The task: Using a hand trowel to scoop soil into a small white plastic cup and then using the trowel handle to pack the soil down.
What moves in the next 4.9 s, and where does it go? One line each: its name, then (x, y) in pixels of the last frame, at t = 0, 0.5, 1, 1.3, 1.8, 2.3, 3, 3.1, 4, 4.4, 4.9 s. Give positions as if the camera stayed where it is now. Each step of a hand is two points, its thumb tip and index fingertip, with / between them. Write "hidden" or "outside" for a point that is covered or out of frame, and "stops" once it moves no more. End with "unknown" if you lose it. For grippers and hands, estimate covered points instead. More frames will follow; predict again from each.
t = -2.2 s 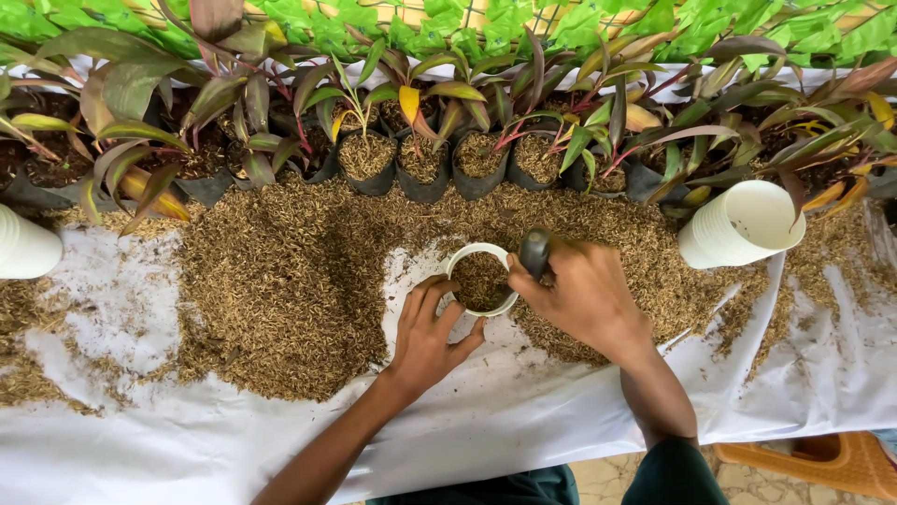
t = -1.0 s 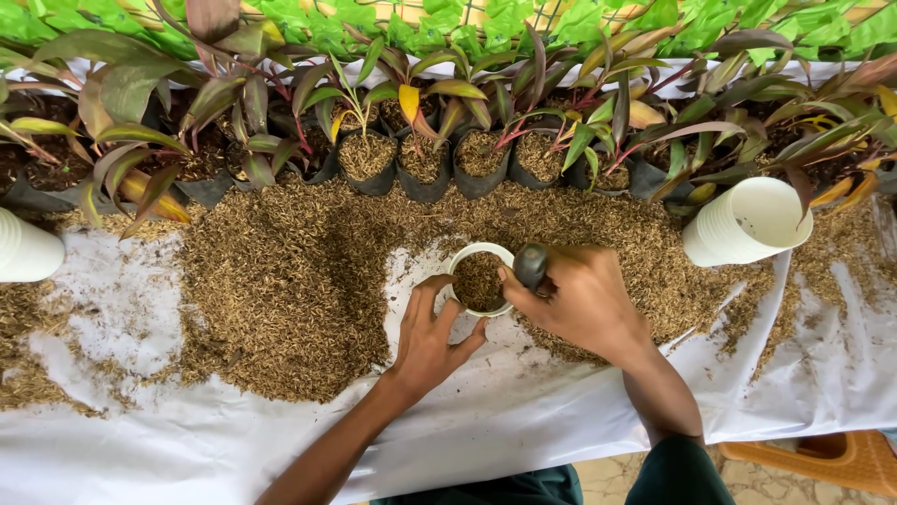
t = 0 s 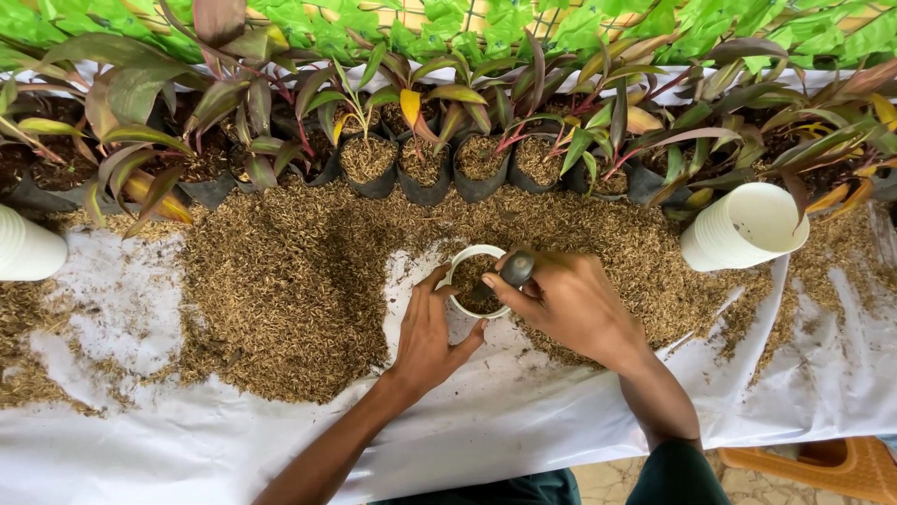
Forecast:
black hand trowel: (512, 274) (503, 268) (509, 263) (516, 266) (504, 264) (515, 268) (521, 282) (511, 283) (512, 291) (506, 296) (550, 208)
left hand: (483, 321)/(459, 297) (484, 321)/(460, 295) (481, 324)/(467, 299) (480, 321)/(466, 299) (493, 335)/(469, 316) (473, 322)/(462, 301) (484, 323)/(457, 286) (484, 324)/(457, 286) (485, 324)/(458, 287) (486, 325)/(460, 286) (483, 325)/(454, 271)
right hand: (493, 287)/(506, 281) (492, 279)/(500, 268) (498, 268)/(507, 259) (502, 271)/(515, 265) (493, 269)/(506, 261) (483, 276)/(507, 265) (487, 285)/(509, 289) (479, 290)/(504, 294) (480, 303)/(500, 293) (479, 302)/(492, 296) (564, 206)/(562, 199)

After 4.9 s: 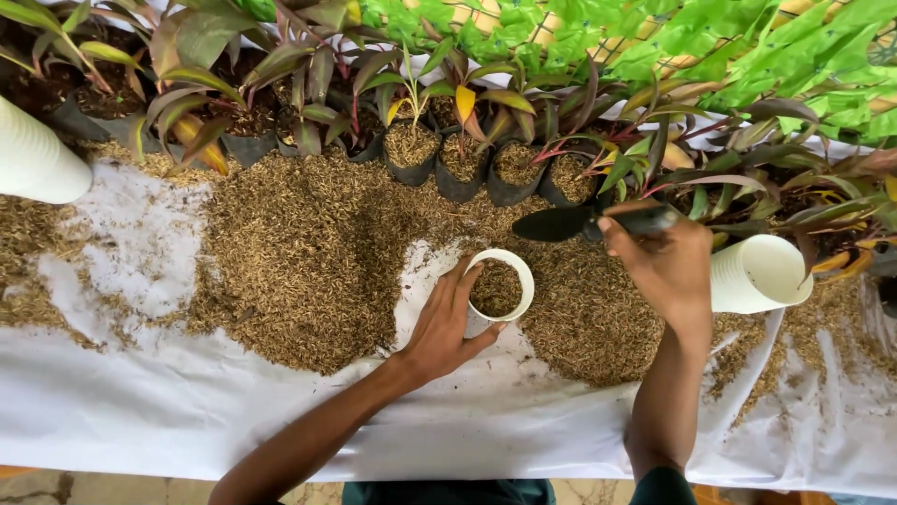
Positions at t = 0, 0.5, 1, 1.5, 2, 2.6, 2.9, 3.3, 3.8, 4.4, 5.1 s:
black hand trowel: (589, 222) (542, 236) (459, 217) (458, 229) (458, 226) (530, 216) (562, 251) (556, 267) (554, 274) (559, 238) (539, 247)
left hand: (502, 324)/(482, 268) (501, 327)/(483, 283) (502, 327)/(486, 285) (501, 329)/(478, 294) (502, 328)/(475, 295) (493, 315)/(464, 282) (490, 308)/(459, 273) (492, 312)/(463, 253) (491, 317)/(469, 258) (490, 314)/(476, 258) (487, 310)/(472, 265)
right hand: (602, 222)/(602, 216) (578, 254)/(565, 231) (487, 229)/(475, 219) (486, 242)/(475, 232) (488, 234)/(475, 231) (575, 230)/(551, 211) (615, 258)/(585, 240) (594, 272)/(571, 250) (567, 298)/(546, 282) (557, 245)/(565, 231) (541, 244)/(552, 229)

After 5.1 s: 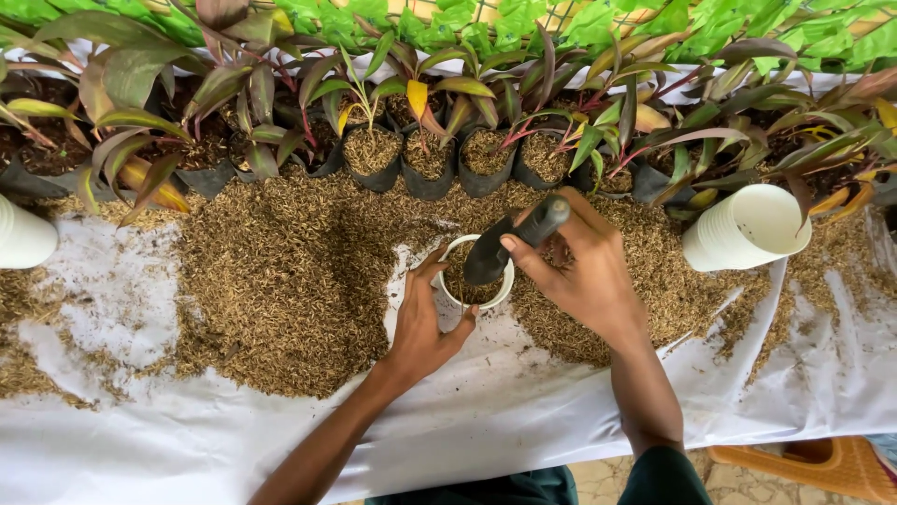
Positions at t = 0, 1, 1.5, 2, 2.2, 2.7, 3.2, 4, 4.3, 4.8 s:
black hand trowel: (509, 241) (504, 244) (492, 253) (491, 260) (491, 259) (489, 257) (503, 252) (502, 258) stops
right hand: (510, 238)/(520, 220) (505, 248)/(512, 226) (490, 260)/(496, 242) (494, 269)/(500, 254) (496, 266)/(506, 249) (491, 266)/(503, 252) (505, 255)/(519, 239) (502, 265)/(513, 249) stops

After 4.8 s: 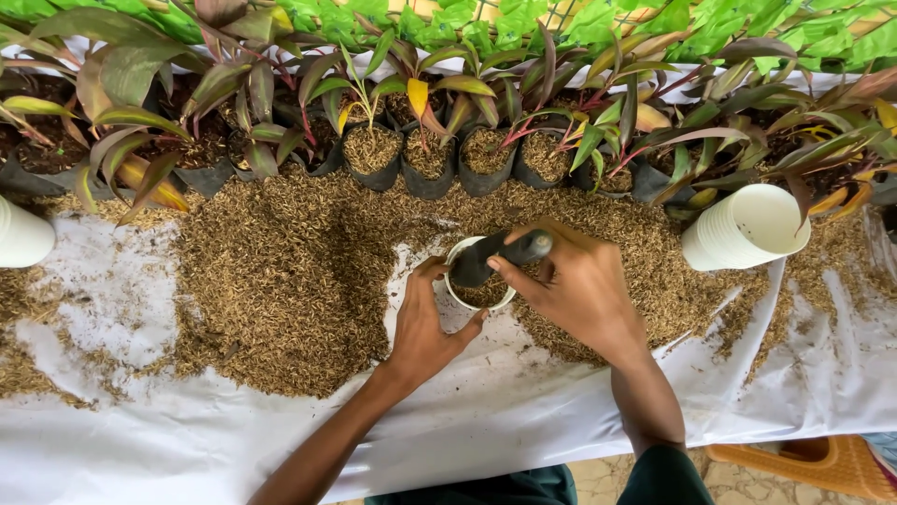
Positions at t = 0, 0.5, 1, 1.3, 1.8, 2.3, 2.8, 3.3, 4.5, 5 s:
small white plastic cup: (479, 276) (483, 278) (487, 279) (489, 282) (499, 277) (499, 277) (499, 277) (481, 277) (471, 278) (472, 278)
left hand: (482, 314)/(449, 269) (486, 316)/(450, 275) (483, 316)/(454, 281) (482, 316)/(459, 287) (491, 330)/(482, 310) (496, 338)/(499, 323) (489, 323)/(459, 273) (483, 317)/(447, 268) (485, 312)/(449, 260) (485, 313)/(449, 260)
right hand: (499, 262)/(512, 247) (495, 253)/(515, 238) (482, 253)/(508, 243) (489, 247)/(515, 236) (488, 253)/(520, 242) (497, 259)/(524, 247) (503, 263)/(517, 255) (494, 268)/(501, 252) (499, 274)/(498, 260) (506, 274)/(508, 258)

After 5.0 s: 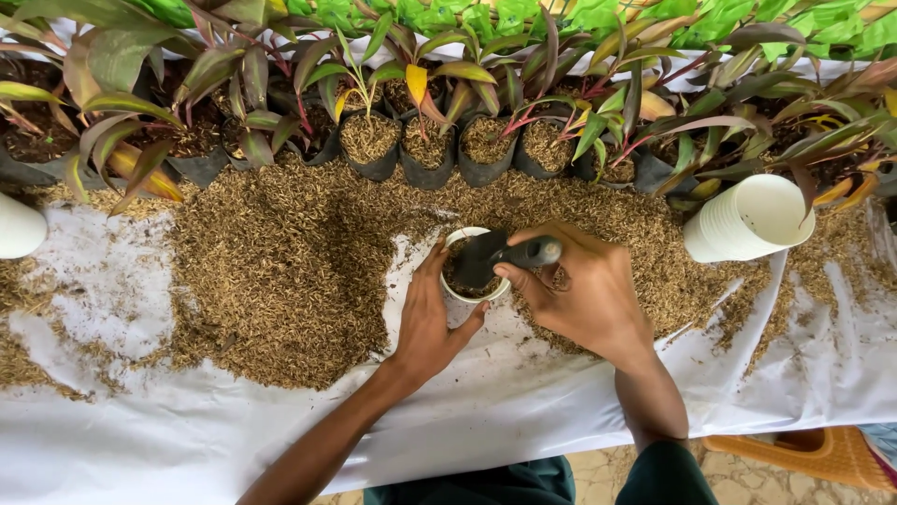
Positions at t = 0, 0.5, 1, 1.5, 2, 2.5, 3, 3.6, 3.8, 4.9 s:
left hand: (485, 305)/(449, 251) (485, 305)/(449, 253) (483, 306)/(448, 260) (477, 311)/(446, 266) (471, 311)/(443, 269) (470, 303)/(437, 266) (475, 308)/(441, 269) (479, 313)/(446, 247) (488, 318)/(447, 264) (493, 313)/(451, 266)
right hand: (508, 265)/(510, 249) (499, 271)/(504, 254) (501, 271)/(504, 254) (503, 268)/(506, 253) (503, 257)/(511, 244) (495, 278)/(493, 260) (490, 275)/(487, 258) (496, 275)/(496, 256) (503, 266)/(510, 248) (490, 268)/(504, 253)

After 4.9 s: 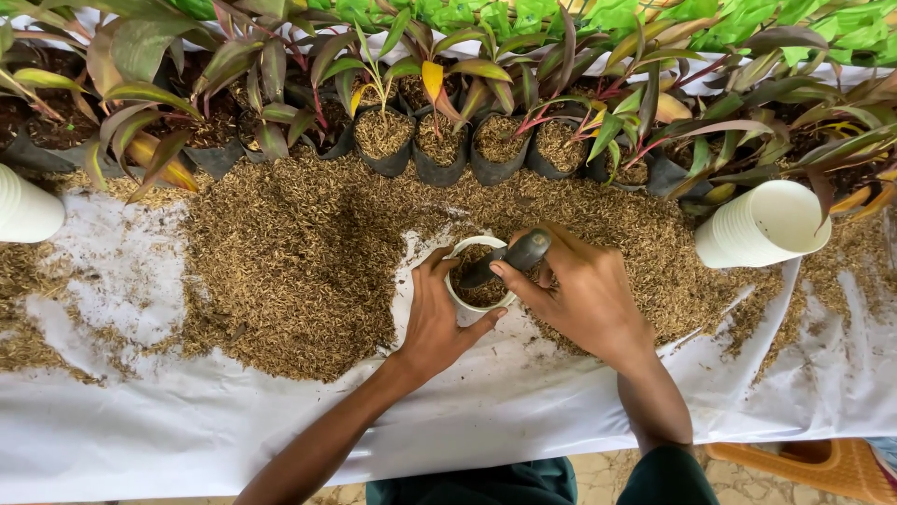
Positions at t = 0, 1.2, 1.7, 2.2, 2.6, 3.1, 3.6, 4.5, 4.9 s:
black hand trowel: (503, 260) (502, 246) (505, 248) (506, 247) (504, 246) (508, 244) (520, 241) (519, 248) (508, 255)
right hand: (502, 265)/(517, 250) (498, 254)/(520, 209) (503, 253)/(522, 231) (506, 253)/(521, 235) (501, 249)/(520, 231) (508, 253)/(518, 233) (521, 245)/(532, 220) (516, 257)/(529, 233) (508, 264)/(516, 245)

